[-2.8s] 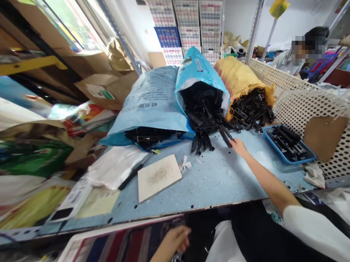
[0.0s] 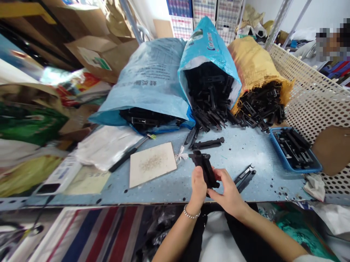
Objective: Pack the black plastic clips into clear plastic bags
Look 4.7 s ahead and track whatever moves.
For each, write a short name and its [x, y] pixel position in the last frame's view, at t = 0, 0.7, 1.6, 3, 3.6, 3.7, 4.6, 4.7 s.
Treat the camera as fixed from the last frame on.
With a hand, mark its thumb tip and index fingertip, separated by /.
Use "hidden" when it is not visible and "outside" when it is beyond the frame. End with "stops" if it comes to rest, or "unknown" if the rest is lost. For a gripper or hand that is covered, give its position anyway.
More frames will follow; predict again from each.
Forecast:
pair of black plastic clips: [244, 178] [244, 178] [245, 181] [244, 185] stops
pair of black plastic clips: [205, 169] [205, 178] [235, 187] stops
pair of black plastic clips: [208, 144] [208, 144] [215, 140] [210, 171] [211, 170] [212, 170] [223, 182] [223, 182]
pair of black plastic clips: hidden hidden hidden hidden hidden hidden [197, 154] [206, 165]
left hand: [197, 164]/[209, 168] [204, 163]/[205, 164] [215, 144]/[211, 136] [210, 157]/[215, 164] [215, 165]/[211, 163] [215, 164]/[211, 163] [197, 156]/[200, 157] [202, 170]/[209, 169]
right hand: [212, 188]/[211, 174] [212, 171]/[215, 176] [244, 165]/[244, 165] [214, 188]/[218, 186] [213, 192]/[216, 189] [212, 192]/[217, 189] [235, 164]/[231, 161] [225, 162]/[222, 157]

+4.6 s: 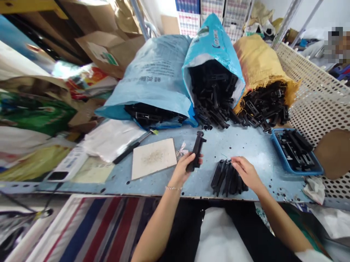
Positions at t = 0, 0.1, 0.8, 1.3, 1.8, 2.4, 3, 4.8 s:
pair of black plastic clips: [196, 151] [204, 162] [208, 169] [209, 170] [213, 177] stops
pair of black plastic clips: hidden hidden [196, 133] [196, 133] [195, 134] [204, 172] [200, 173] [208, 173]
left hand: [196, 153]/[199, 155] [200, 167]/[208, 167] [211, 172]/[203, 156] [207, 166]/[208, 160] [184, 153]/[193, 150] [209, 167]/[210, 166] [199, 166]/[201, 161] [122, 139]/[119, 130]
right hand: [233, 164]/[230, 160] [223, 161]/[221, 156] [216, 161]/[215, 168] [216, 158]/[218, 161] [199, 140]/[193, 148] [210, 158]/[213, 159] [233, 173]/[237, 168] unknown

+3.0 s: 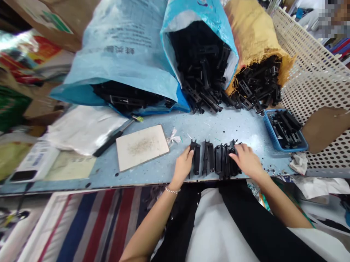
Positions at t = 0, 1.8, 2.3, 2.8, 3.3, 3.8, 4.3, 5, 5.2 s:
bundle of clear plastic bags: [86, 130] [86, 130] [89, 121] [20, 108] [153, 162] [168, 163] [171, 148] [209, 143] [206, 142]
left hand: [193, 151]/[194, 146] [98, 127]/[91, 116] [72, 117]/[69, 112] [12, 116]/[5, 112] [136, 168]/[142, 163] [153, 165]/[159, 159] [167, 165]/[170, 154] [157, 164]/[165, 131] [154, 164]/[167, 135]

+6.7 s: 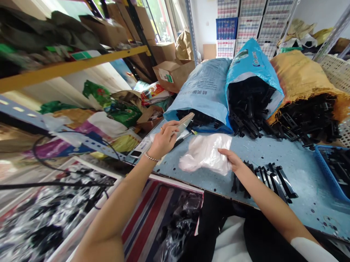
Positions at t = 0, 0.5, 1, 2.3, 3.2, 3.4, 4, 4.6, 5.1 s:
pair of black plastic clips: [236, 182] [236, 182] [236, 182] [236, 182] [236, 182] [236, 182] [236, 182] [232, 172] [227, 170]
bundle of clear plastic bags: [208, 153] [206, 164] stops
white rectangular board: [182, 125] [192, 146] stops
left hand: [175, 133]/[179, 130] [189, 163]/[194, 165] [220, 175]/[223, 166] [214, 167]/[214, 159] [214, 163]/[211, 166] [214, 164]/[209, 165] [211, 166]/[214, 161] [212, 168]/[214, 159] [209, 170]/[214, 156]
right hand: [217, 152]/[215, 151] [213, 161]/[214, 160] [222, 164]/[220, 163] [236, 152]/[234, 151] [229, 171]/[225, 170] [220, 172]/[213, 168] [213, 164]/[214, 164] [237, 180]/[234, 170] [228, 176]/[224, 179]

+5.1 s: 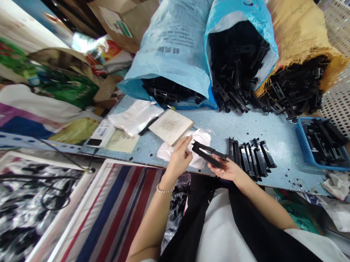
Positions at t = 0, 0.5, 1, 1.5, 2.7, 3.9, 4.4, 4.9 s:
pair of black plastic clips: [234, 151] [234, 151] [227, 157] [226, 147] [218, 128] [207, 130] [202, 156] [202, 149]
pair of black plastic clips: [209, 154] [188, 174] hidden hidden hidden hidden hidden hidden
single clear plastic bag: [195, 148] [187, 171] [177, 182] hidden hidden hidden hidden hidden
single clear plastic bag: hidden hidden hidden hidden [192, 147] [191, 147] [192, 147] [202, 146]
left hand: [190, 153]/[195, 137] [187, 190]/[196, 175] [192, 187]/[187, 195] [197, 148]/[193, 151] [195, 145]/[195, 149] [191, 146]/[190, 147] [182, 151]/[188, 135] [210, 174]/[217, 159]
right hand: [212, 157]/[208, 160] [209, 175]/[206, 173] [234, 162]/[234, 152] [228, 155]/[225, 152] [219, 137]/[220, 136] [209, 136]/[210, 137] [210, 161]/[201, 166] [206, 160]/[204, 156]

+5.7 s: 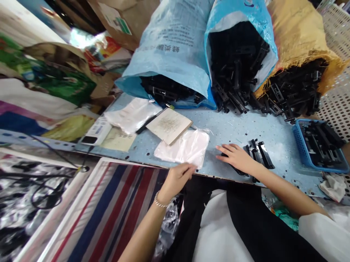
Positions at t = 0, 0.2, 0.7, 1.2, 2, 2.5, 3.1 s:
pair of black plastic clips: [242, 162] [233, 163] [212, 131] [208, 128] [208, 130] [197, 156] [175, 181]
single clear plastic bag: hidden hidden hidden [187, 147] [188, 147] [188, 147] [175, 177]
left hand: [198, 167]/[196, 160] [197, 150]/[198, 153] [196, 151]/[188, 152] [188, 147]/[179, 146] [178, 151]/[188, 151] [181, 148]/[187, 138] [181, 203]/[192, 190]
right hand: [228, 156]/[218, 156] [233, 152]/[228, 153] [212, 144]/[209, 146] [209, 142]/[210, 140] [208, 141]/[208, 141] [206, 163]/[201, 168] [213, 176]/[207, 170]

